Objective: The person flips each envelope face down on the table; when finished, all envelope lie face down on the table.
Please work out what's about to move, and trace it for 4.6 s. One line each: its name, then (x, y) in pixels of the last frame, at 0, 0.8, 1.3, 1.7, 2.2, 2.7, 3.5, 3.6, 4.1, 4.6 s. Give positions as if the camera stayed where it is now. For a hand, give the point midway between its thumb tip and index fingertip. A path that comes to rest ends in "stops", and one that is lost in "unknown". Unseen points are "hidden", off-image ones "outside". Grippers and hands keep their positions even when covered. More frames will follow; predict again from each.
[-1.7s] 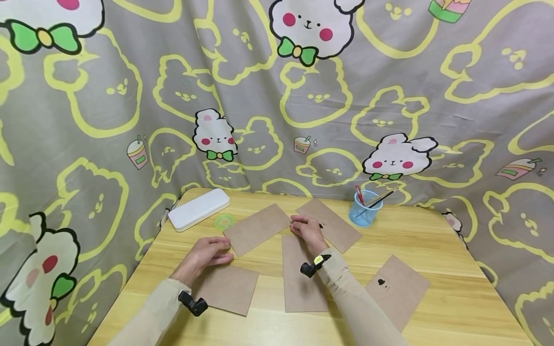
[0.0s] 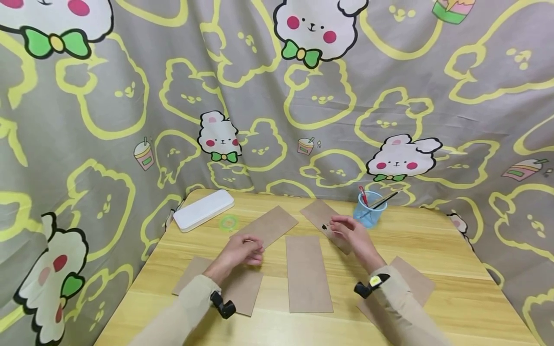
brown paper envelope with heart seal: (402, 290) (402, 290) (402, 290) (402, 290) (395, 299) (397, 298) (402, 295) stops
left hand: (261, 246) (322, 259) (352, 270) (367, 281) (374, 287) (374, 288) (372, 295) (371, 294) (372, 292) (365, 288)
right hand: (335, 221) (404, 258) (434, 285) (440, 303) (437, 305) unknown

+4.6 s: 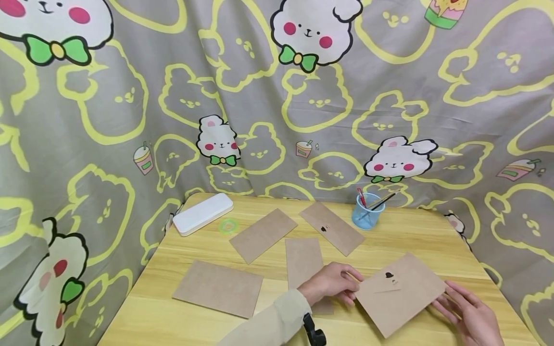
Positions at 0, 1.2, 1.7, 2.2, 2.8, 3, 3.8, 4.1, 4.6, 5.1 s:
brown paper envelope with heart seal: (399, 293) (393, 273) (401, 268) (395, 279) (395, 290) (398, 293) (407, 296) stops
left hand: (364, 289) (347, 265) (349, 261) (347, 268) (349, 287) (352, 292) (366, 299) (363, 296) (345, 265) (324, 231)

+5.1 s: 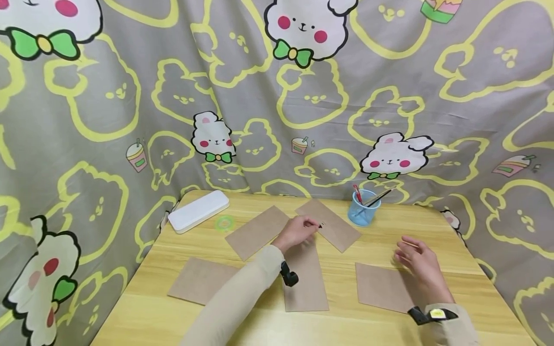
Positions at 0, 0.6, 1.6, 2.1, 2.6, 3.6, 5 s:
brown paper envelope with heart seal: (330, 225) (330, 225) (330, 225) (326, 224) (320, 221) (316, 226) (314, 233)
left hand: (320, 228) (308, 213) (305, 211) (298, 208) (290, 207) (287, 211) (277, 221)
right hand: (401, 242) (374, 236) (354, 238) (356, 236) (356, 234) (354, 236) (355, 239)

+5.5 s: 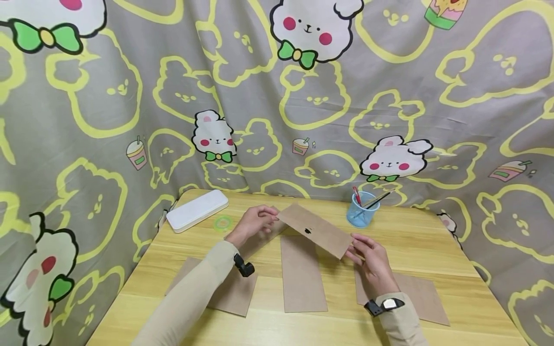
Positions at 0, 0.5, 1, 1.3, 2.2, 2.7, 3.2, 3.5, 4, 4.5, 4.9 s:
brown paper envelope with heart seal: (315, 231) (316, 230) (315, 230) (315, 223) (308, 233) (308, 236) (313, 233) (317, 228) (325, 226) (330, 225) (334, 227)
left hand: (277, 218) (278, 217) (277, 217) (277, 212) (275, 214) (275, 216) (279, 223) (282, 225) (289, 218) (297, 217) (301, 219)
right hand: (354, 239) (354, 238) (353, 240) (352, 238) (346, 244) (347, 242) (351, 240) (354, 240) (357, 242) (361, 243) (365, 241)

